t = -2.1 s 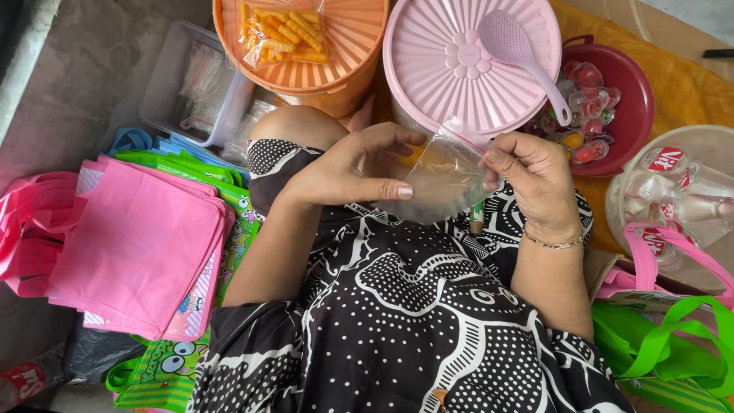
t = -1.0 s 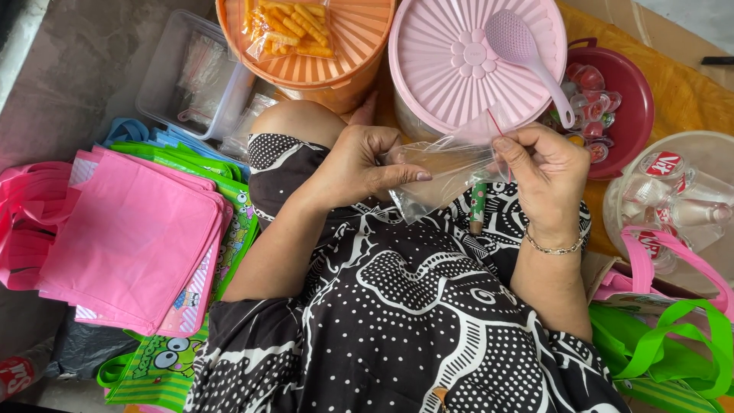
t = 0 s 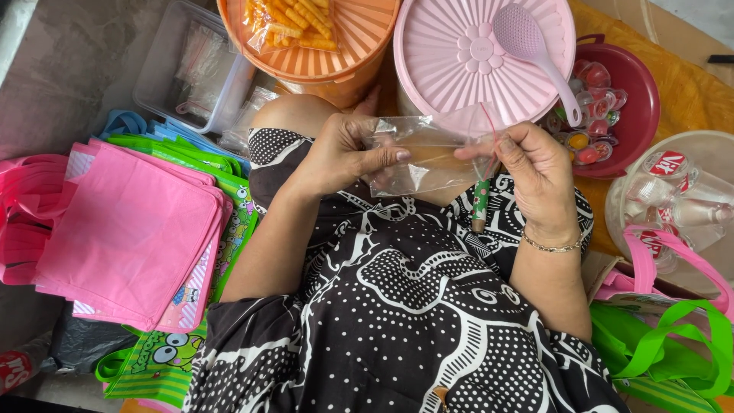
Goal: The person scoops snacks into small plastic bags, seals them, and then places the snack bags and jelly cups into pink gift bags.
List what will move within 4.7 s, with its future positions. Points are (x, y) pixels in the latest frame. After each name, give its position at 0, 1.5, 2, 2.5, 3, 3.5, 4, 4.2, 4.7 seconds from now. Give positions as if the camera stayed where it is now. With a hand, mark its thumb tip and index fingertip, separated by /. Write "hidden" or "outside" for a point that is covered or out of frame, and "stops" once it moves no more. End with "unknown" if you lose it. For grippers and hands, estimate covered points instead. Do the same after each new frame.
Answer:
small clear zip bag: (431, 153) (385, 148) (371, 150) (402, 168) (437, 178) (442, 165) (420, 156) (415, 149) (399, 130)
lilac plastic rice spoon: (534, 50) (463, 143) (460, 162) (454, 143) (442, 123) (520, 59) (633, 107) (664, 120) (689, 96)
round pink ribbed lid: (483, 50) (483, 50) (490, 65) (489, 56) (497, 48) (560, 35) outside (694, 126) (648, 143)
left hand: (408, 157)/(398, 153) (417, 171)/(396, 105) (405, 172)/(382, 109) (427, 192)/(418, 143) (442, 190)/(441, 165) (447, 178)/(438, 170) (445, 188)/(425, 123) (448, 184)/(429, 109) (438, 159)/(400, 85)
right hand: (498, 137)/(488, 157) (479, 166)/(484, 134) (502, 160)/(500, 150) (487, 145)/(491, 135) (470, 136)/(478, 122) (516, 98)/(534, 91) outside (652, 164)/(669, 150) (711, 124)/(723, 117)

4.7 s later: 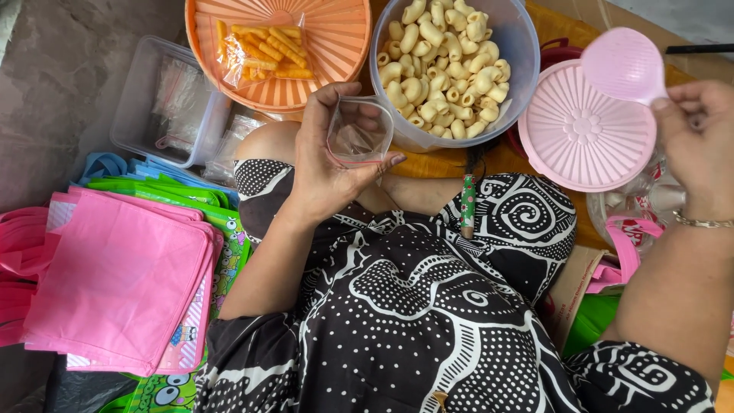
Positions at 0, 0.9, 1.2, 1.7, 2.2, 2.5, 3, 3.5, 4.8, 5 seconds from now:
small clear zip bag: (360, 134) (382, 110) (408, 85) (411, 86) (411, 62) (447, 43) (484, 26) (445, 26) (448, 54) (463, 39)
lilac plastic rice spoon: (637, 77) (472, 63) (468, 53) (453, 55) (467, 72) (541, 25) outside (524, 46) (478, 78) (489, 73)
left hand: (400, 159)/(356, 90) (424, 139)/(376, 63) (452, 115)/(403, 36) (452, 116)/(407, 37) (462, 87)/(401, 13) (486, 72)/outside (519, 48)/outside (490, 37)/outside (482, 66)/(437, 23) (504, 60)/(457, 1)
right hand: (659, 102)/(669, 94) (492, 67)/(484, 75) (491, 63)/(480, 62) (464, 70)/(464, 71) (487, 75)/(474, 70) (570, 31)/(555, 22) outside (544, 66)/(541, 59) (486, 77)/(478, 74) (499, 72)/(489, 66)

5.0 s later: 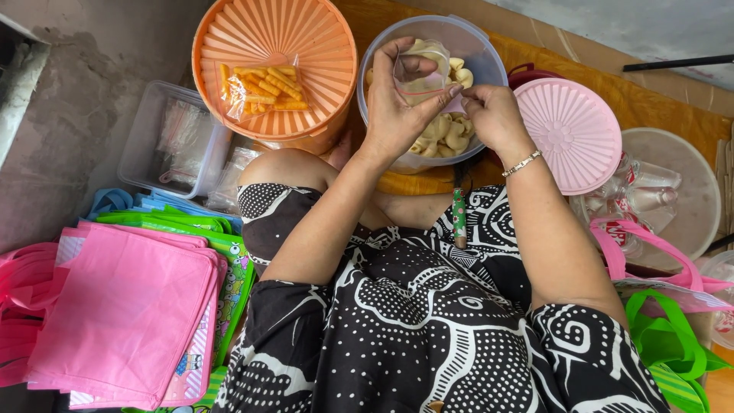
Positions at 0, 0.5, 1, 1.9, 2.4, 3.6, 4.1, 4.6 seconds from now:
small clear zip bag: (421, 75) (444, 70) (439, 63) (387, 72) (392, 66) (446, 51) (423, 57) (416, 92)
lilac plastic rice spoon: (454, 101) (523, 52) (510, 23) (448, 104) (459, 92) (515, 20) (494, 43) (459, 61)
left hand: (457, 90)/(413, 44) (469, 94)/(431, 35) (466, 84)/(426, 34) (421, 83)/(373, 40) (427, 82)/(377, 37) (473, 66)/(427, 9) (446, 69)/(409, 18) (435, 78)/(429, 28)
right hand: (463, 99)/(454, 95) (547, 58)/(542, 48) (534, 39)/(534, 17) (454, 103)/(450, 101) (476, 92)/(466, 88) (543, 42)/(535, 27) (469, 72)/(500, 43) (446, 82)/(452, 74)

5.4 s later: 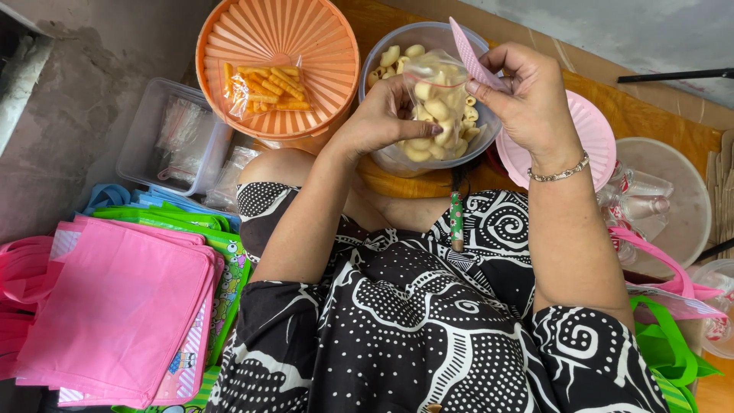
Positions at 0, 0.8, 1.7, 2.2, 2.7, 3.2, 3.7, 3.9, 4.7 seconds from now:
small clear zip bag: (436, 106) (439, 105) (440, 115) (436, 123) (438, 124) (432, 125) (421, 135) (418, 115) (403, 100)
lilac plastic rice spoon: (476, 64) (481, 65) (477, 88) (462, 85) (470, 88) (457, 91) (457, 105) (484, 69) (457, 128)
left hand: (441, 131)/(444, 97) (443, 132)/(443, 107) (442, 147)/(444, 102) (433, 135)/(442, 93) (440, 126)/(443, 114) (442, 128)/(448, 94) (436, 121)/(442, 111) (427, 111)/(435, 82) (408, 90)/(396, 71)
right hand: (467, 86)/(478, 75) (472, 89)/(486, 78) (467, 110)/(480, 95) (448, 109)/(458, 110) (465, 107)/(472, 104) (442, 114)/(458, 102) (469, 113)/(464, 105) (464, 92)/(484, 84) (471, 134)/(465, 128)

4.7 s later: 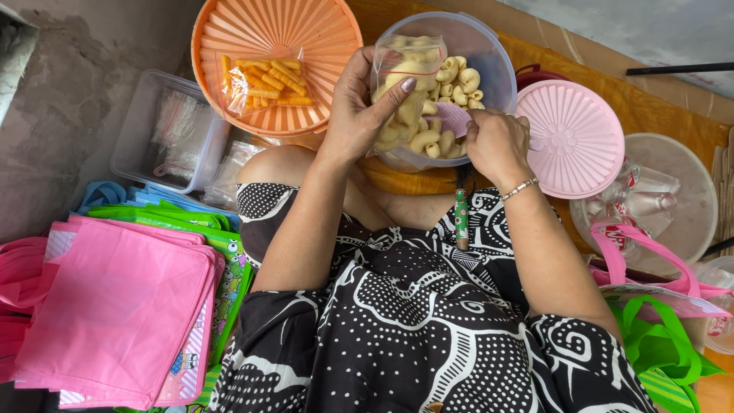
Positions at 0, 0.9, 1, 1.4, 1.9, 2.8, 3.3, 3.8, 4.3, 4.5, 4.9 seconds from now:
small clear zip bag: (405, 94) (439, 103) (445, 107) (441, 123) (443, 136) (447, 130) (434, 127) (433, 143) (437, 128) (445, 123) (436, 139)
lilac plastic rice spoon: (459, 120) (544, 52) (542, 38) (498, 45) (496, 49) (491, 64) (489, 74) (509, 79) (519, 61) (524, 96) (476, 111)
left hand: (409, 84)/(397, 64) (446, 99)/(444, 76) (453, 103)/(459, 86) (458, 98)/(473, 90) (463, 123)/(474, 112) (460, 124)/(471, 99) (459, 109)/(467, 99) (459, 127)/(471, 115) (453, 118)/(456, 99) (458, 120)/(462, 95) (456, 139)/(463, 94)
right hand: (473, 127)/(467, 120) (566, 59)/(555, 43) (567, 45)/(553, 30) (524, 47)/(515, 30) (520, 56)/(508, 37) (511, 71)/(513, 60) (505, 83)/(502, 72) (529, 82)/(520, 69) (539, 66)/(539, 51) (493, 125)/(516, 73) (481, 117)/(473, 103)

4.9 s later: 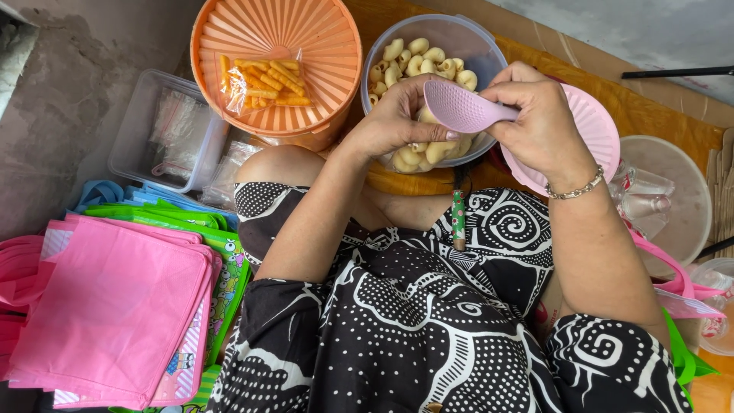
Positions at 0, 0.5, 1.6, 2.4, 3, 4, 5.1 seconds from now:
small clear zip bag: (434, 138) (433, 130) (435, 119) (434, 143) (427, 146) (415, 112) (310, 92)
lilac plastic rice spoon: (473, 110) (469, 117) (467, 70) (440, 104) (446, 114) (536, 133) (430, 158)
round pink ribbed lid: (561, 140) (561, 140) (561, 140) (561, 140) (561, 140) (564, 138) (438, 79)
left hand: (453, 138)/(460, 94) (447, 127)/(451, 92) (451, 121)/(449, 94) (455, 135)/(447, 100) (433, 115)/(447, 96) (392, 69)/(416, 63) (257, 54)/(289, 22)
right hand: (478, 116)/(470, 103) (484, 113)/(467, 94) (463, 94)/(465, 90) (456, 124)/(450, 107) (463, 123)/(447, 104) (520, 153)/(539, 149) (457, 163)/(437, 139)

